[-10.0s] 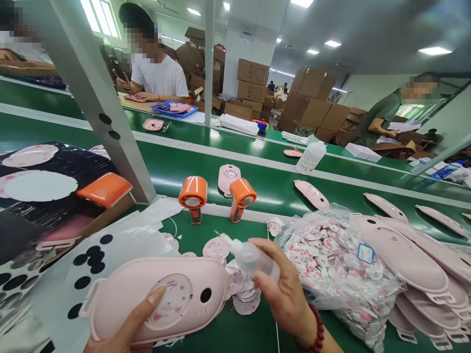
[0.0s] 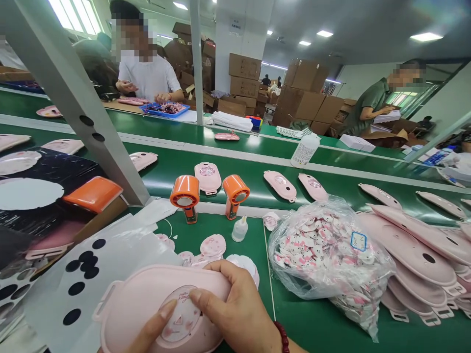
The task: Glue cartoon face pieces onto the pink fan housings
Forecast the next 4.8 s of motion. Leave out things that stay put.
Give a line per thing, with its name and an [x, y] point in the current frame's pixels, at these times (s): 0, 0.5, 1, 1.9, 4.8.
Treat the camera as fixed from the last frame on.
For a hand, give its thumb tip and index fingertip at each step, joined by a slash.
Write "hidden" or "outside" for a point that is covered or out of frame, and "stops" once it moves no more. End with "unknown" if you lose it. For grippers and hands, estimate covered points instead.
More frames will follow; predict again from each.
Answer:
pink fan housing: [166, 309] [162, 307] [159, 305] [144, 332] [187, 313]
small clear glue bottle: [239, 230] [239, 230] [246, 294] [232, 329] [242, 231]
right hand: [193, 293]/[197, 279] [241, 239]/[250, 221] [243, 312]/[242, 275] [222, 341]/[217, 317] [224, 307]/[226, 272]

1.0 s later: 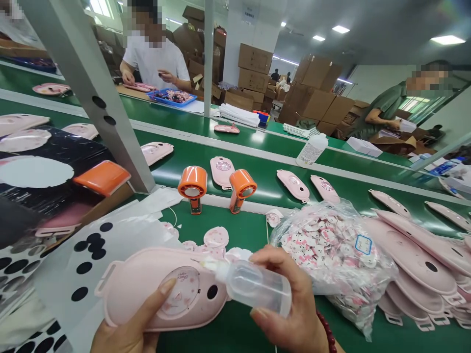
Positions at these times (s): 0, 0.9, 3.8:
pink fan housing: [163, 289] [149, 314] [190, 299]
small clear glue bottle: [254, 285] [239, 317] [248, 225]
left hand: [172, 275]/[152, 261] [166, 297]/[129, 272] [202, 285]/[184, 263]
right hand: [250, 302]/[249, 266] [229, 327]/[224, 305] [228, 296]/[230, 263]

